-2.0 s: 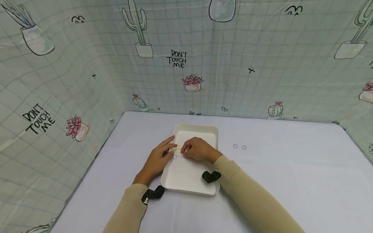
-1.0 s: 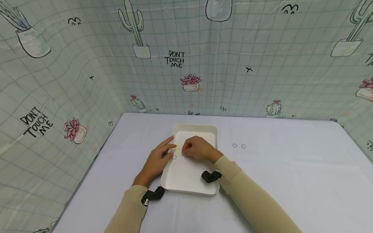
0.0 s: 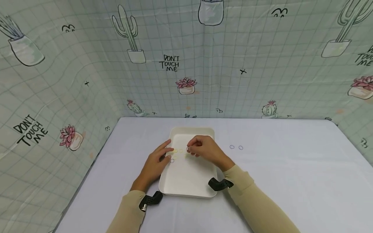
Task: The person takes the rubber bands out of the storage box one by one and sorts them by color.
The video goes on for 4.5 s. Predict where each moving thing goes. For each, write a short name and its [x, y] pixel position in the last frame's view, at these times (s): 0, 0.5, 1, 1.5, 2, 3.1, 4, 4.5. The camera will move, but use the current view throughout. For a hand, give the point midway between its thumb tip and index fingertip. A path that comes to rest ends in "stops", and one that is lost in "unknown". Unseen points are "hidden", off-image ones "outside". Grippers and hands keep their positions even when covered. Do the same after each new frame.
small purple rubber band: [188, 148] [196, 145] [204, 144] [219, 142] [235, 142] [254, 145] [250, 147] [247, 148]
right hand: [191, 147] [199, 144] [206, 142] [221, 141] [237, 140] [254, 142] [252, 146] [248, 146]

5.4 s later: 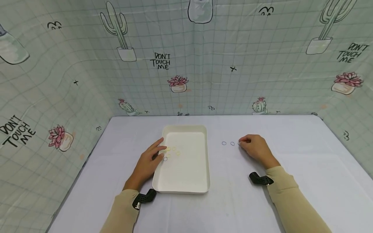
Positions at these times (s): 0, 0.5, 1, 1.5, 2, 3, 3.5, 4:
right hand: [240, 142] [241, 141] [242, 141] [243, 139] [238, 138] [218, 134] [207, 132] [193, 130]

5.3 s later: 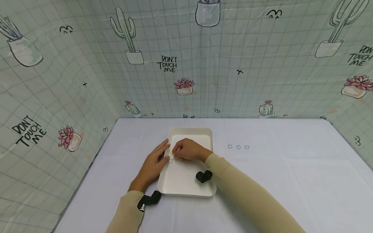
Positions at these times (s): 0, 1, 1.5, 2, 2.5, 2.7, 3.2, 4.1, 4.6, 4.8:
small purple rubber band: [171, 161] [171, 161] [171, 161] [171, 161] [171, 160] [171, 160] [175, 152] [187, 143] [197, 142] [202, 141]
right hand: [176, 153] [173, 155] [173, 155] [174, 156] [173, 159] [174, 159] [176, 149] [189, 141] [199, 140] [204, 139]

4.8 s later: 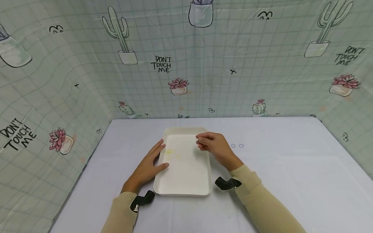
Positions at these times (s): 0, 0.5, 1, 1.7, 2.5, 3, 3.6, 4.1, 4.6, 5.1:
small purple rubber band: [197, 140] [208, 139] [215, 138] [239, 137] [251, 143] [250, 143] stops
right hand: [199, 138] [210, 137] [217, 137] [240, 134] [252, 140] [250, 142] [248, 143] [250, 142] [252, 140] [253, 138]

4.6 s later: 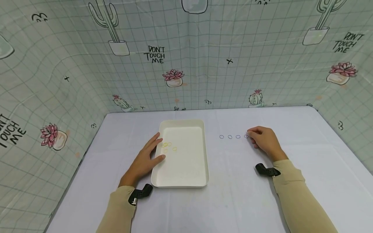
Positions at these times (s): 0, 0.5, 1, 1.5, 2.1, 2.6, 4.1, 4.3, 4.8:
right hand: [248, 132] [249, 129] [245, 129] [228, 128] [208, 129] [197, 129] [176, 145] stops

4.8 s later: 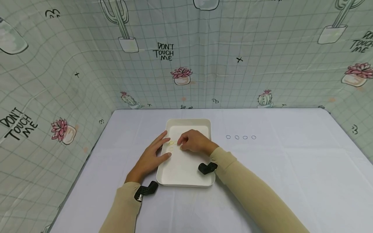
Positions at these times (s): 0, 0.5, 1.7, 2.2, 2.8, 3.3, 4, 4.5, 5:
small yellow rubber band: [180, 147] [180, 147] [195, 132] [212, 134] [225, 136] [233, 138] [230, 143] stops
right hand: [182, 147] [182, 147] [196, 131] [214, 132] [227, 134] [234, 138] [232, 142] stops

